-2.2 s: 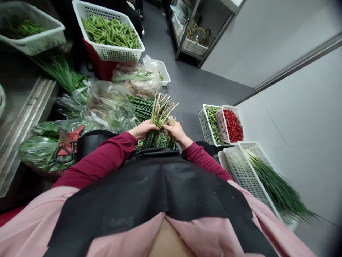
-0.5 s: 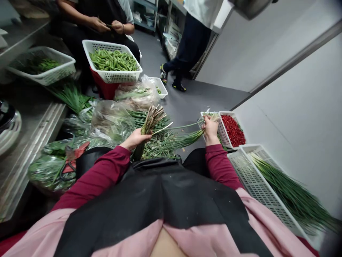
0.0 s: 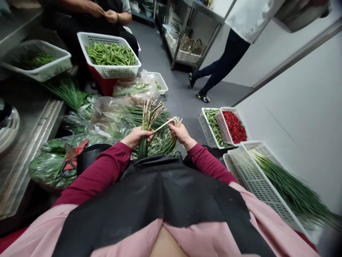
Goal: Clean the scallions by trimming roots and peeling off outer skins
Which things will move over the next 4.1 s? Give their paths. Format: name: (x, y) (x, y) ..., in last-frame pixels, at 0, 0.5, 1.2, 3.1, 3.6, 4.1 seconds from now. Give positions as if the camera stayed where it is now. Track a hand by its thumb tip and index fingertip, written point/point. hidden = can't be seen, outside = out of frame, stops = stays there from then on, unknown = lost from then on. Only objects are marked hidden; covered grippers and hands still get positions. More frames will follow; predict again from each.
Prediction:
bunch of unpeeled scallions: (145, 130) (146, 130) (146, 131) (151, 132) (153, 131) (155, 133)
left hand: (154, 133)/(153, 132) (154, 134)/(153, 134) (154, 136)/(154, 135) (158, 132)/(157, 130) (161, 133)/(159, 131) (161, 137)/(162, 135)
right hand: (168, 125)/(168, 125) (176, 121)/(176, 121) (170, 125)/(171, 127) (164, 135)/(163, 133) (171, 124)/(170, 128) (176, 120)/(173, 125)

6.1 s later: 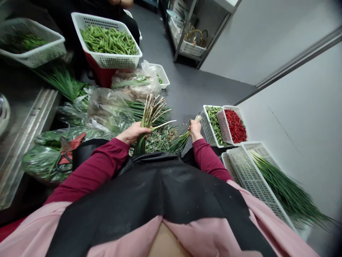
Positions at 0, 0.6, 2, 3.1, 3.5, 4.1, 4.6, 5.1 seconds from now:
bunch of unpeeled scallions: (144, 128) (152, 129) (152, 127) (148, 125) (144, 124) (148, 126) (147, 126) (144, 124)
bunch of peeled scallions: (188, 133) (173, 136) (169, 139) (181, 136) (180, 135) (180, 135) (180, 137) (185, 139)
left hand: (153, 131)/(151, 129) (159, 133)/(159, 131) (160, 131)/(158, 129) (157, 132)/(154, 130) (152, 131)/(150, 129) (153, 133)/(153, 130) (154, 132)/(153, 129) (152, 131)/(149, 128)
right hand: (189, 120)/(190, 121) (169, 121)/(169, 124) (161, 130)/(163, 129) (176, 124)/(177, 124) unknown

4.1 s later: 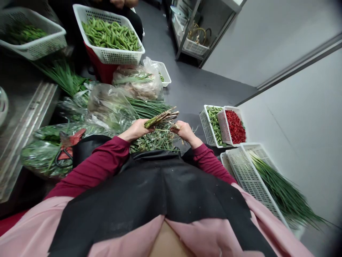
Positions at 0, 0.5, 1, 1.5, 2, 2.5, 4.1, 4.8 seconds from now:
bunch of peeled scallions: (181, 133) (181, 136) (185, 138) (177, 137) (178, 133) (168, 136) (188, 131) (175, 136)
right hand: (170, 130)/(170, 130) (173, 127)/(175, 129) (177, 129)/(179, 131) (172, 124)/(171, 125) (178, 119)/(175, 119) (157, 127)/(161, 129) (190, 114)/(192, 117) (170, 123)/(169, 126)

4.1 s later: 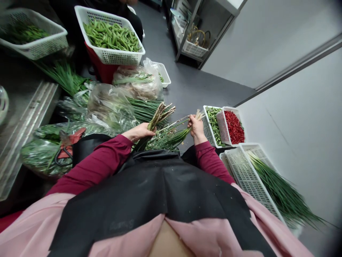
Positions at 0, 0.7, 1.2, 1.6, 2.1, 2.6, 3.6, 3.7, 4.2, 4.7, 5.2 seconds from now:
bunch of unpeeled scallions: (151, 127) (151, 127) (153, 128) (152, 126) (147, 123) (150, 124) (144, 121) (145, 122) (155, 128) (151, 126) (152, 125)
bunch of peeled scallions: (188, 131) (175, 135) (172, 135) (171, 137) (192, 130) (174, 133) (184, 138) (182, 138) (173, 134) (213, 122) (170, 136)
left hand: (156, 135)/(154, 133) (157, 136)/(154, 133) (158, 134)/(163, 128) (160, 130)/(159, 129) (156, 128)/(152, 126) (157, 132)/(154, 129) (154, 125)/(150, 123) (155, 126)/(151, 124) (162, 133)/(162, 132) (159, 130)/(160, 128) (161, 128)/(162, 126)
right hand: (189, 114)/(191, 117) (169, 123)/(169, 125) (166, 121)/(166, 123) (163, 127)/(166, 129) (197, 114)/(199, 117) (163, 129)/(166, 131) (176, 128)/(178, 128) (174, 129)/(176, 125) (171, 120)/(170, 123) (220, 109)/(216, 109) (164, 126)/(163, 127)

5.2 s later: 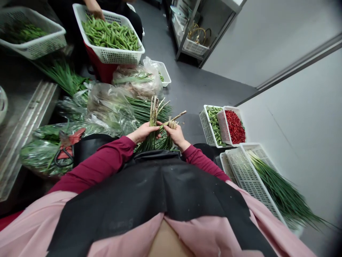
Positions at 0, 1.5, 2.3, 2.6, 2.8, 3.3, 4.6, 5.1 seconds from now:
bunch of unpeeled scallions: (152, 126) (150, 127) (152, 126) (150, 126) (157, 130) (151, 126) hidden (142, 121)
bunch of peeled scallions: (170, 136) (195, 128) (176, 130) (176, 131) (168, 134) (171, 134) (186, 136) (179, 136)
left hand: (161, 129)/(162, 126) (158, 132)/(154, 131) (160, 129)/(159, 129) (159, 130)/(160, 129) (162, 138)/(161, 136) (161, 128)/(159, 127) unknown
right hand: (164, 126)/(163, 127) (200, 110)/(200, 112) (175, 115)/(175, 118) (171, 119)/(171, 119) (160, 124)/(162, 124) (164, 123)/(165, 126) (179, 127)/(180, 128) (169, 128)/(171, 128)

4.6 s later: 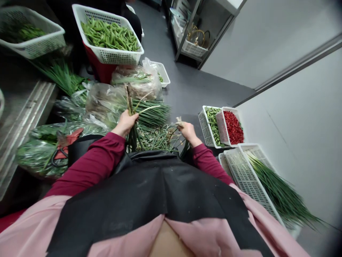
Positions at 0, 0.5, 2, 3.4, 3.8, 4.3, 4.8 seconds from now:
bunch of unpeeled scallions: hidden (142, 121) (155, 126) (147, 125) (151, 129) (150, 128) (156, 129)
bunch of peeled scallions: (185, 136) (178, 136) (171, 136) (174, 134) (178, 131) (171, 135) (170, 136)
right hand: (178, 128)/(179, 128) (168, 128)/(171, 128) (163, 125)/(164, 128) (168, 125)/(167, 124) (176, 118)/(175, 118) (164, 125)/(166, 127) (162, 129)/(164, 130)

